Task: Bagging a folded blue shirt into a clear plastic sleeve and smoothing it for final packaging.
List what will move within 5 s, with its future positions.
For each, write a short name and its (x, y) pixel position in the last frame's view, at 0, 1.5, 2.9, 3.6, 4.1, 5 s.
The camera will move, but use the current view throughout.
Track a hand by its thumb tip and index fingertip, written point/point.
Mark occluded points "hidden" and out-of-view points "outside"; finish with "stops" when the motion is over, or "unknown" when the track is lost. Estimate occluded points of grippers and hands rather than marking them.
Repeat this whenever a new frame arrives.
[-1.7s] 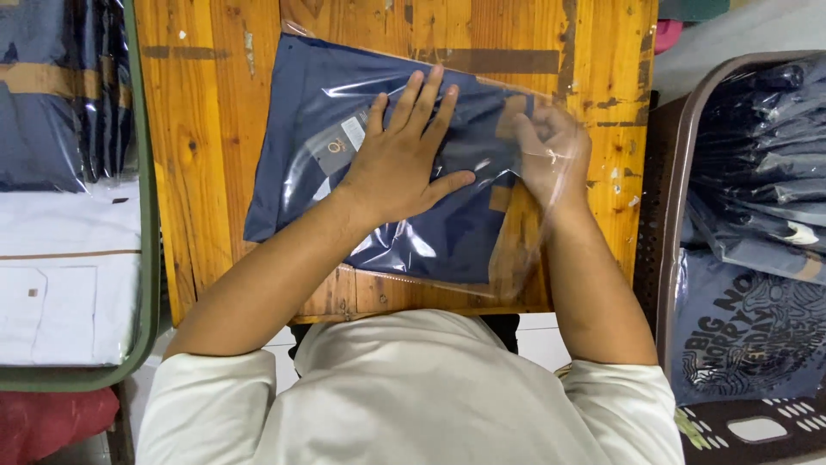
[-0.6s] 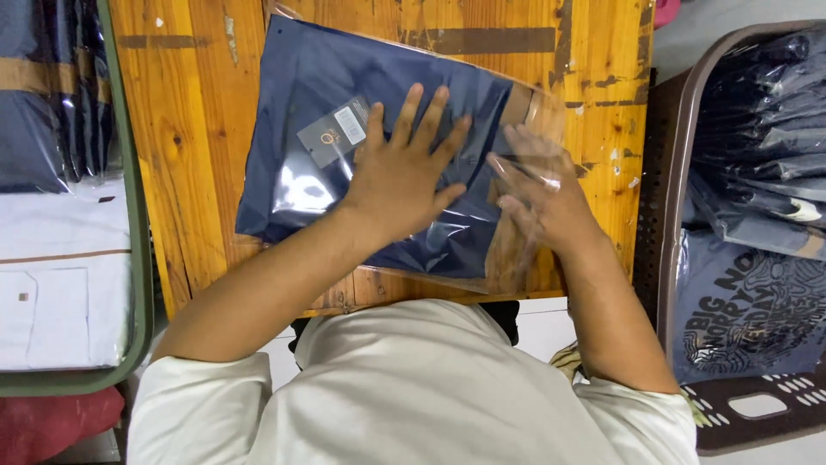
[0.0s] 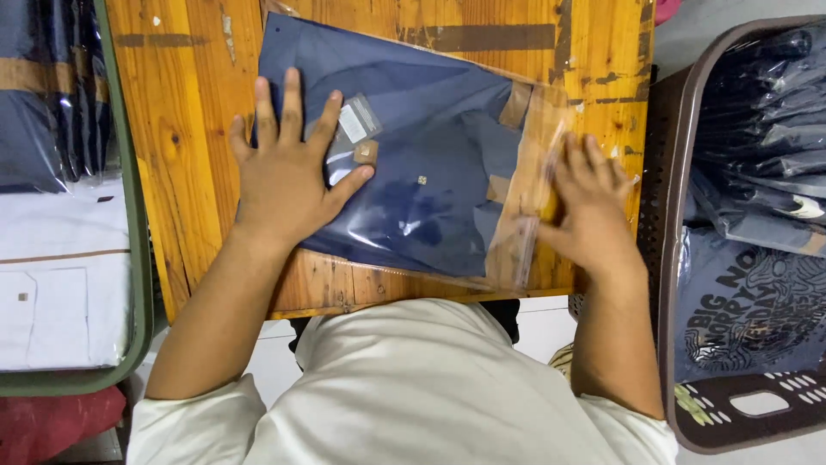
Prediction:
folded blue shirt in clear plastic sleeve: (391, 151) (385, 156) (371, 154) (350, 176) (310, 187) (371, 169)
left hand: (371, 167)/(338, 93) (448, 221)/(440, 150) (409, 276)/(412, 218) (365, 260)/(376, 235) (375, 85)/(353, 87) (387, 51)/(375, 71)
right hand: (519, 224)/(548, 147) (529, 234)/(536, 237) (464, 169)/(489, 101) (485, 216)/(510, 160) (466, 229)/(481, 251) (503, 161)/(510, 201)

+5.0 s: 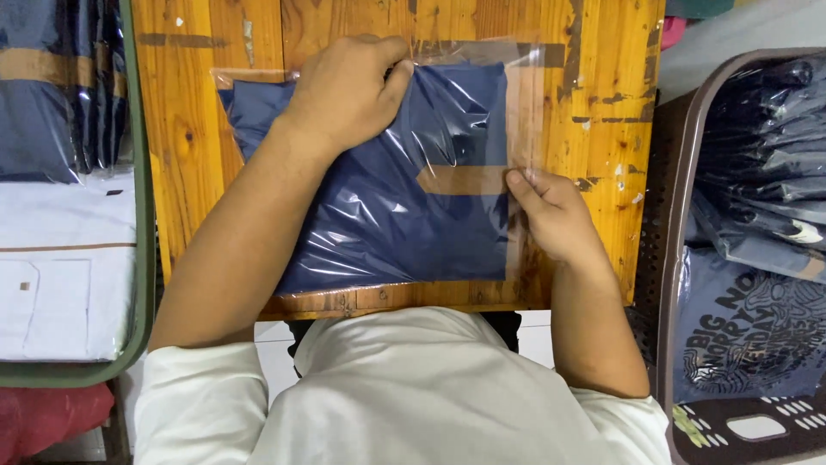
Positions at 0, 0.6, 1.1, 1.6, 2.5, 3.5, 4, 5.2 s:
folded blue shirt in clear plastic sleeve: (381, 174) (371, 172) (373, 175) (371, 179) (318, 147) (308, 151) (305, 144) (379, 123)
left hand: (404, 62)/(391, 80) (490, 188)/(485, 110) (497, 179)/(503, 120) (311, 99)/(305, 65) (441, 270)/(450, 215) (450, 230)/(458, 206) (449, 228)/(443, 204) (337, 266)/(308, 174)
right hand: (511, 174)/(516, 213) (524, 160)/(508, 144) (496, 179)/(497, 163) (504, 147)/(501, 153) (444, 255)/(433, 211) (369, 180)/(338, 163) (389, 197)/(376, 150) (485, 207)/(487, 182)

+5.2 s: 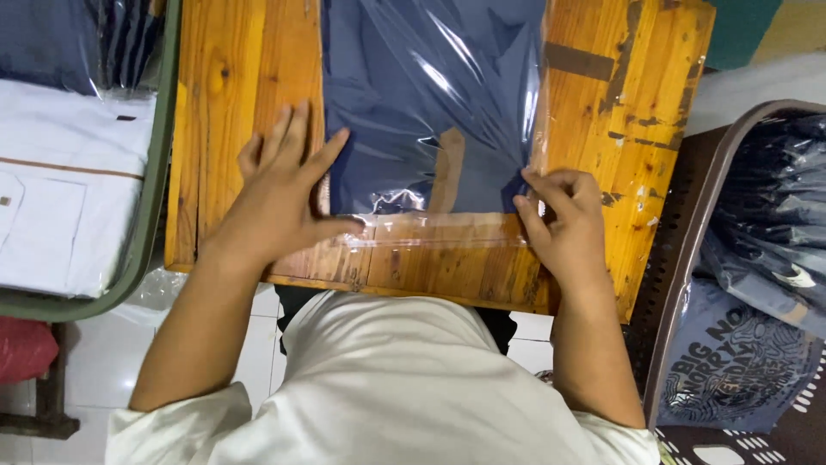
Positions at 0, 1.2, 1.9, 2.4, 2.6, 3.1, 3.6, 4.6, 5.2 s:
folded blue shirt in clear plastic sleeve: (432, 90) (423, 97) stops
left hand: (360, 232)/(348, 130) (342, 227)/(340, 204) (343, 233)/(347, 218) (335, 235)/(339, 222) (333, 235)/(337, 226) (336, 234)/(341, 227) (342, 236)/(343, 227) (345, 234)/(347, 221) (336, 224)/(341, 220)
right hand: (519, 197)/(526, 172) (353, 225)/(343, 215) (354, 220)/(347, 225) (351, 229)/(347, 226) (349, 229)/(345, 229) (349, 230)/(348, 229) (351, 234)/(347, 232) (354, 236)/(359, 236) (354, 252)/(360, 250)

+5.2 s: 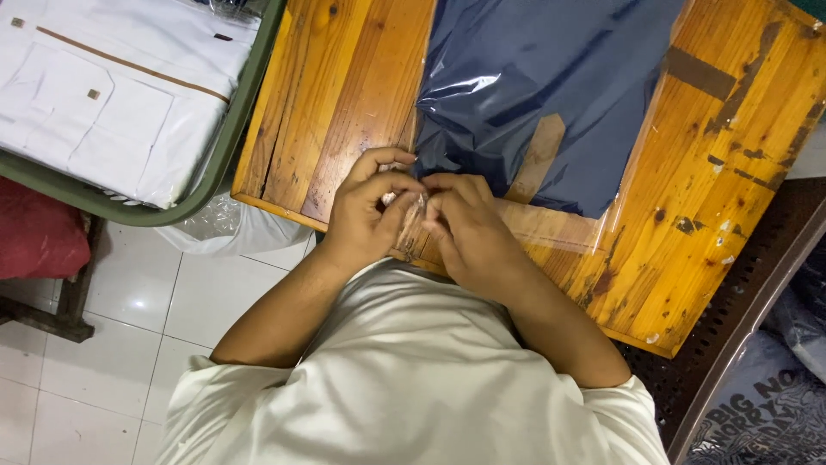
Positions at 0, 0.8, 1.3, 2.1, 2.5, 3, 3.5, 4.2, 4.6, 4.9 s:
folded blue shirt in clear plastic sleeve: (542, 80) (570, 99) (562, 99) (558, 94) (554, 93) (547, 85) (546, 85) (541, 85) (547, 81) (538, 91)
thin clear adhesive backing strip: (497, 230) (595, 248) (688, 355) (719, 236) (711, 240) stops
left hand: (413, 189)/(421, 186) (563, 250)/(566, 244) (584, 257)/(614, 264) (535, 216)/(572, 185) (541, 200)/(575, 182) (487, 193)/(537, 162) (481, 187)/(517, 169) (423, 188)/(468, 161) (416, 164)/(447, 140) (407, 185)/(429, 156)
right hand: (425, 222)/(431, 221) (648, 288)/(640, 290) (804, 421)/(792, 416) (734, 257)/(746, 256) (689, 255)/(772, 244) (640, 211)/(785, 216) (544, 233)/(602, 178) (591, 202)/(588, 168) (599, 206)/(597, 167) (601, 234)/(605, 210)

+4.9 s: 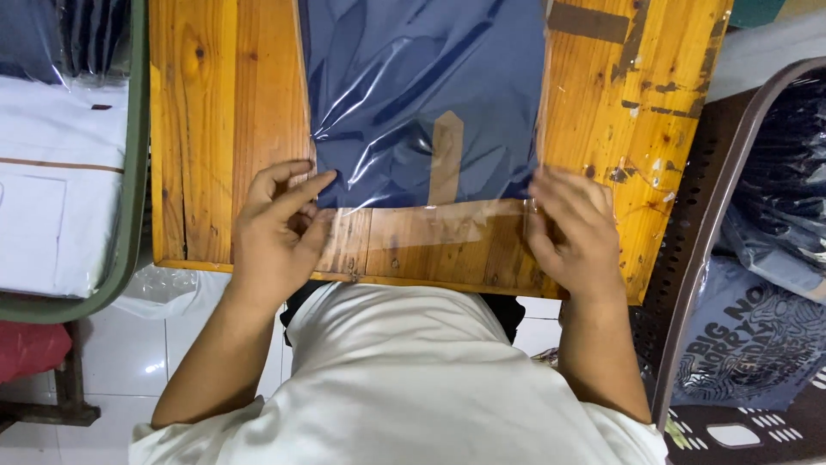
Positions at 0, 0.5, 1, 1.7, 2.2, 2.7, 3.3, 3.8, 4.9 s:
folded blue shirt in clear plastic sleeve: (423, 84) (408, 82) (406, 83) (406, 94) (404, 95) (404, 94) (408, 94) (405, 95) (409, 87)
left hand: (324, 210)/(333, 177) (294, 200)/(311, 175) (360, 238)/(360, 208) (376, 254)/(373, 218) (361, 244)/(368, 233) (362, 229)/(363, 222) (361, 215)/(369, 214) (369, 203)/(366, 187) (364, 180)/(358, 172)
right hand: (530, 208)/(524, 185) (440, 261)/(441, 255) (428, 239)/(428, 218) (432, 253)/(426, 229) (431, 240)/(429, 226) (432, 222)/(427, 212) (458, 217)/(452, 203) (474, 212)/(467, 211) (479, 189)/(488, 178)

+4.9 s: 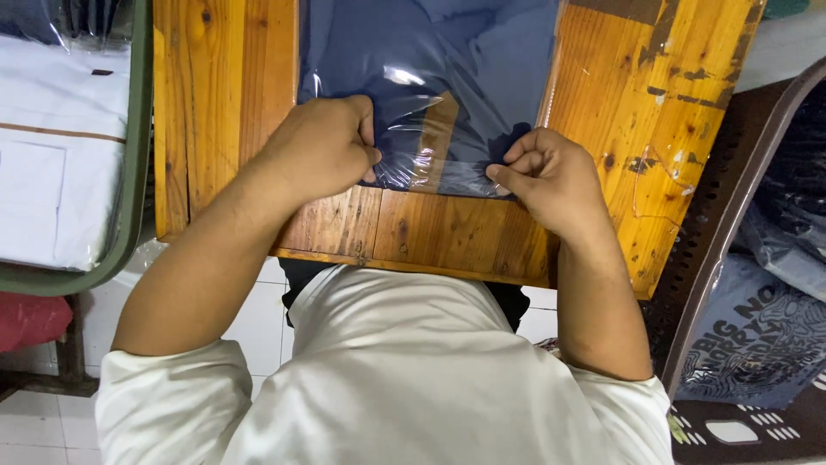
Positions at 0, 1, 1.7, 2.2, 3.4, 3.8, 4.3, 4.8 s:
folded blue shirt in clear plastic sleeve: (429, 65) (426, 68) (427, 72) (420, 78) (459, 103) (455, 104) (450, 82) (450, 50)
left hand: (377, 161)/(371, 153) (329, 193)/(318, 171) (300, 162)/(310, 173) (298, 184)/(309, 192) (352, 222)/(325, 183) (360, 228)/(345, 196) (340, 180)/(338, 162) (376, 169)/(380, 114)
right hand: (495, 176)/(505, 164) (511, 199)/(516, 190) (546, 174)/(536, 176) (544, 197)/(533, 203) (575, 182)/(571, 183) (566, 200)/(562, 199) (552, 178)/(558, 179) (548, 188)/(576, 139)

